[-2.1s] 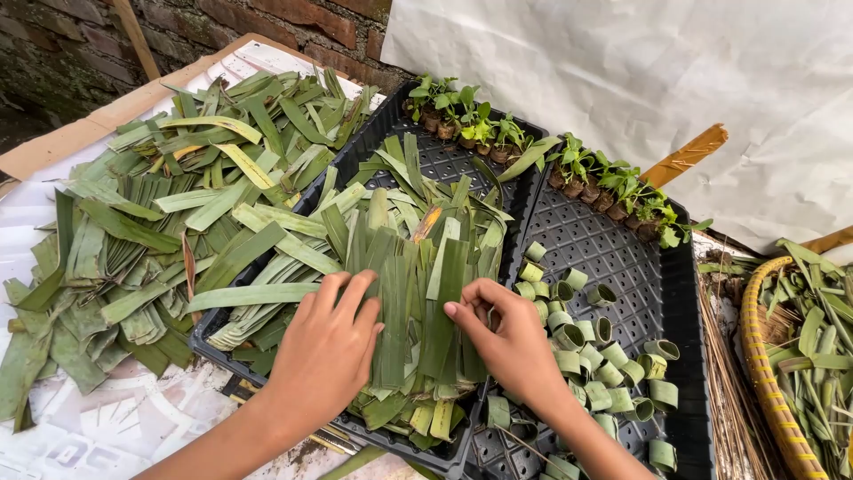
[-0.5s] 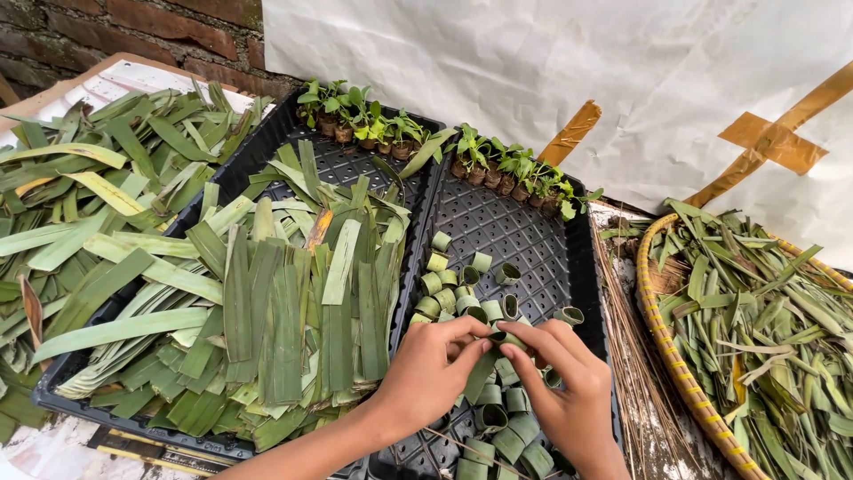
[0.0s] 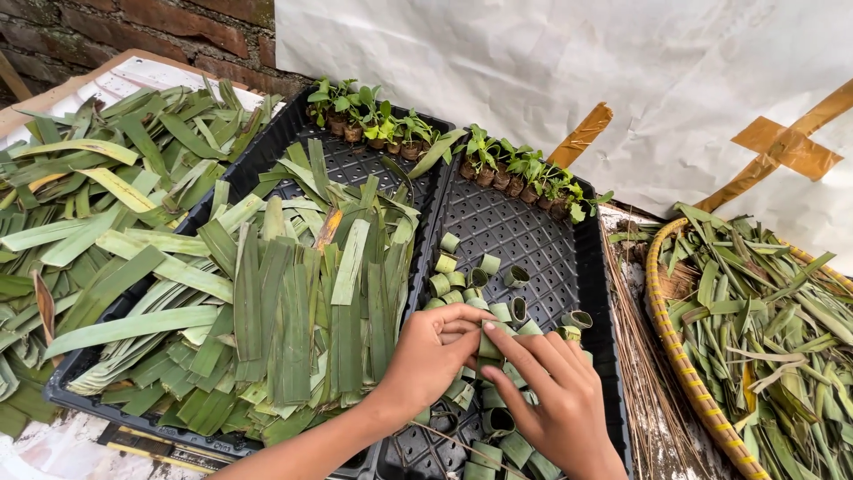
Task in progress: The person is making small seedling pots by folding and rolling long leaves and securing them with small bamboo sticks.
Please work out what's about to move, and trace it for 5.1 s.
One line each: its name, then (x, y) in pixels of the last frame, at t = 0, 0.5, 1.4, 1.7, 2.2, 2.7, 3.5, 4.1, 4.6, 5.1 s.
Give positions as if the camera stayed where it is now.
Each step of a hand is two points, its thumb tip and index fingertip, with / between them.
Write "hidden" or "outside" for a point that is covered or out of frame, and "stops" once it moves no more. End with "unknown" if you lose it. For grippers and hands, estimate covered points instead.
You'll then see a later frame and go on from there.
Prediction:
green leaf strip: (490, 344) (504, 341) (498, 321) (489, 308) (488, 311) (487, 315) (496, 323) (489, 332) (501, 334) (494, 341)
thin bamboo stick: (467, 447) (467, 447) (467, 447) (462, 440) (531, 386) (545, 372) (580, 387) (577, 402) (582, 396) (582, 387)
left hand: (484, 328)/(499, 325) (493, 338)/(505, 330) (490, 334)/(498, 329) (484, 317)/(492, 311) (482, 317)/(491, 310) (480, 319)/(488, 313) (489, 335)/(490, 327) (488, 341)/(487, 334) (491, 330)/(494, 337) (488, 327)/(493, 342)
right hand: (487, 367)/(490, 324) (508, 353)/(518, 353) (508, 357)/(515, 367) (468, 451)/(494, 441) (508, 380)/(509, 387) (495, 362)/(486, 346) (516, 351)/(509, 339) (506, 353)/(500, 345) (512, 350)/(506, 357) (517, 356)/(511, 349)

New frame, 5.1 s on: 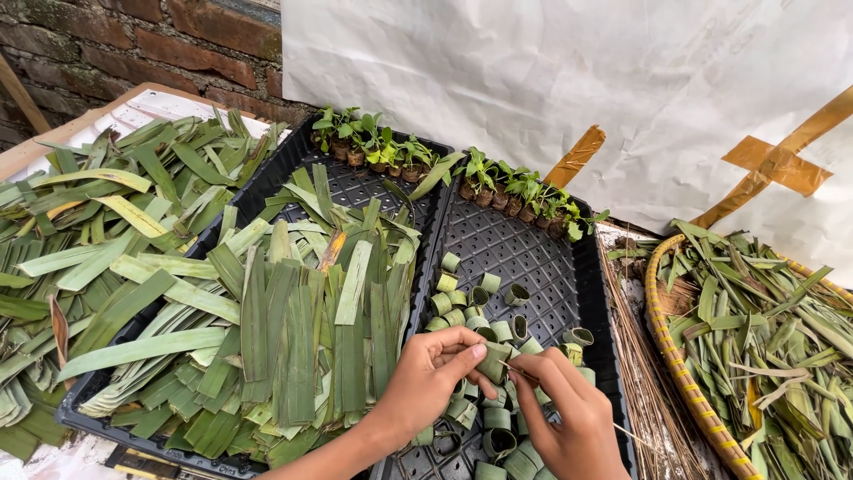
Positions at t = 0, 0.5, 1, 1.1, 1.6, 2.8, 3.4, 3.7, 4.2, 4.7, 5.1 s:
thin bamboo stick: (580, 407) (582, 414) (579, 420) (578, 418) (575, 413) (573, 423) (571, 418) (569, 422) (571, 416) (574, 408) (561, 400)
right hand: (516, 376)/(510, 369) (513, 375)/(508, 371) (508, 377)/(511, 371) (508, 378)/(508, 372) (516, 373)/(514, 374) (514, 378)/(507, 377) (510, 374)/(505, 371) (503, 375)/(503, 369) (508, 369)/(506, 367) (507, 371)/(504, 365) (507, 371)/(513, 385)

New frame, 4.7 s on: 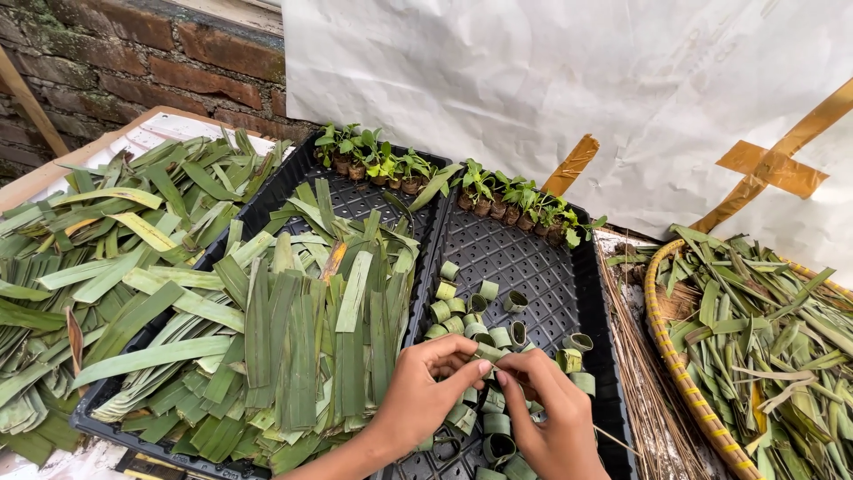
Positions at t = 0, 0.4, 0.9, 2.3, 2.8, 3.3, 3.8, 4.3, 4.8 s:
green leaf strip: (489, 357) (487, 365) (482, 363) (504, 374) (493, 371) (487, 383) hidden hidden hidden
thin bamboo stick: (566, 411) (555, 403) (583, 394) (574, 413) hidden hidden hidden (503, 411) (503, 411)
green leaf strip: hidden hidden hidden hidden hidden hidden hidden (307, 362) (324, 347)
left hand: (489, 364)/(490, 366) (489, 366)/(490, 372) (475, 364)/(462, 373) (497, 379)/(503, 381) (487, 366)/(487, 376) (467, 372)/(483, 355) (353, 420)/(358, 360) (282, 409)/(288, 368) (293, 407)/(284, 362)
right hand: (503, 376)/(500, 371) (502, 377)/(509, 391) (507, 375)/(509, 366) (518, 386)/(520, 387) (506, 379)/(513, 380) (507, 381)/(510, 383) (444, 402)/(445, 372) (312, 382)/(330, 364) (321, 351)/(346, 361)

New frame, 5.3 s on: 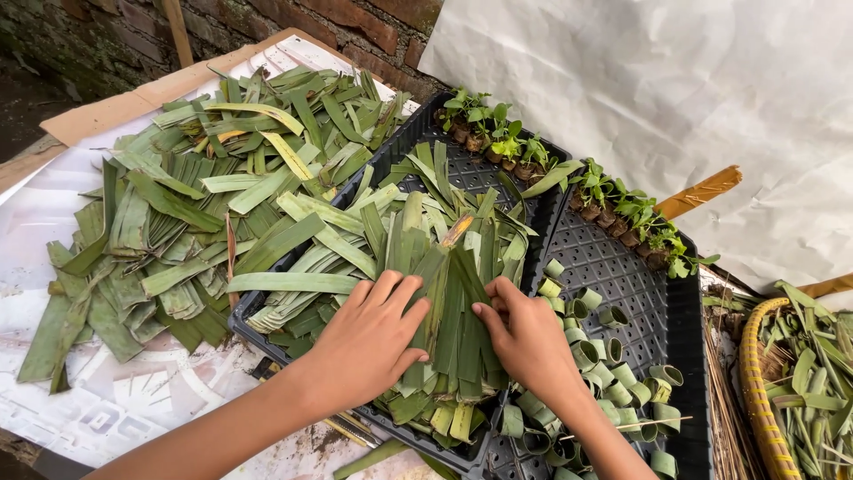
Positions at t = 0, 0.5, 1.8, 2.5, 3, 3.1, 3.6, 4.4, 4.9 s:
green leaf strip: (473, 296) (493, 309) (501, 307) (513, 300) (617, 355) (622, 380) (649, 429) (632, 415) (643, 425)
left hand: (425, 354)/(419, 308) (475, 357)/(460, 327) (446, 289)/(488, 252) (501, 273)/(531, 236) (616, 377)/(607, 363) (614, 389)/(598, 397) (669, 421)/(661, 424) (643, 413)/(645, 412) (659, 420)/(655, 416)
right hand: (478, 308)/(487, 307) (500, 290)/(522, 322) (515, 339)/(518, 330) (526, 318)/(528, 301) (629, 348)/(630, 356) (652, 361)/(652, 366) (695, 412)/(686, 393) (685, 411)/(679, 390) (702, 418)/(693, 399)

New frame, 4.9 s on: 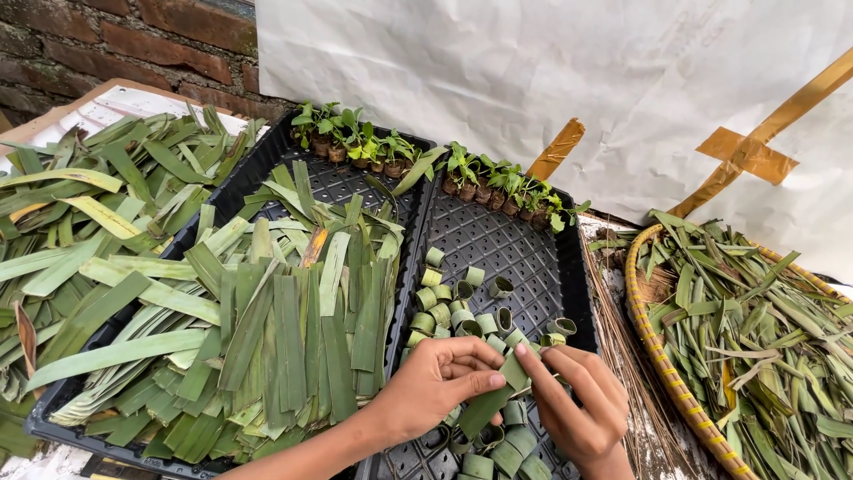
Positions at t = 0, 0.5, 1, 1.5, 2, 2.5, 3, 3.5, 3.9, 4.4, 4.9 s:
thin bamboo stick: (477, 410) (477, 410) (477, 410) (477, 410) (477, 410) (477, 410) (477, 410) (525, 389) (540, 385) (537, 390) (555, 395)
green leaf strip: (496, 387) (480, 364) (482, 352) (473, 347) (492, 359) (505, 348) (482, 331) (477, 333) (480, 334) (481, 330) (490, 335)
left hand: (505, 378)/(507, 375) (479, 356)/(485, 353) (474, 346)/(479, 338) (470, 338)/(474, 329) (480, 355)/(492, 344) (495, 371)/(498, 356) (474, 345)/(480, 346) (472, 342)/(475, 342) (475, 345)/(476, 343) (478, 342)/(479, 338) (482, 351)/(480, 344)
right hand: (533, 365)/(522, 349) (500, 365)/(496, 342) (482, 375)/(481, 356) (465, 398)/(477, 372) (490, 375)/(495, 380) (503, 363)/(505, 365) (496, 376)/(488, 365) (503, 382)/(487, 378) (496, 360)/(488, 358) stops

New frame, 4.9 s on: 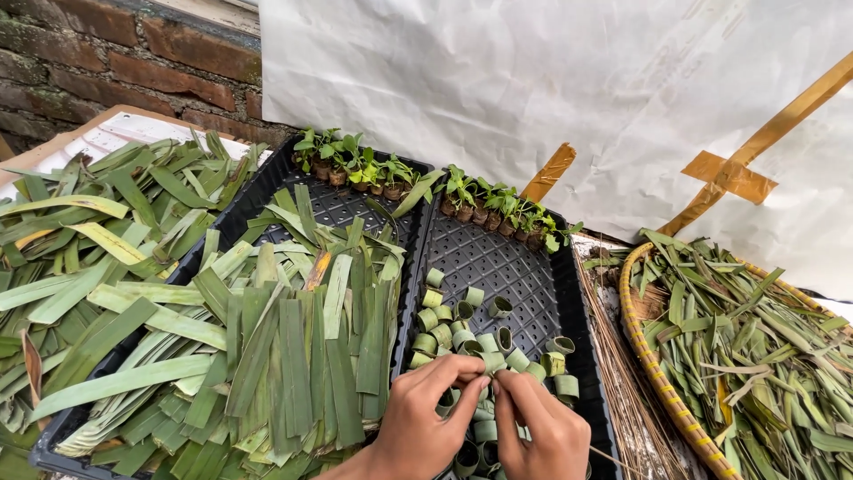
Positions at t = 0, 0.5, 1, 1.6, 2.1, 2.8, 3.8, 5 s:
thin bamboo stick: (562, 429) (574, 422) (584, 415) (581, 399) (566, 398) (569, 424) (549, 414) (567, 439)
green leaf strip: (492, 363) (500, 379) (492, 369) (486, 374) (482, 377) (481, 380) (486, 376) (472, 391)
left hand: (485, 379)/(483, 372) (492, 391)/(488, 400) (476, 373)/(486, 368) (479, 369)/(490, 370) (476, 368)/(482, 375) (475, 369)/(478, 377) (487, 384)/(482, 390) (471, 366)/(463, 374)
right hand: (499, 382)/(495, 384) (511, 389)/(506, 418) (507, 385)/(500, 393) (500, 394)/(504, 383) (508, 385)/(498, 380) (508, 390)/(497, 385) (493, 392)/(506, 407) (490, 405)/(490, 399)

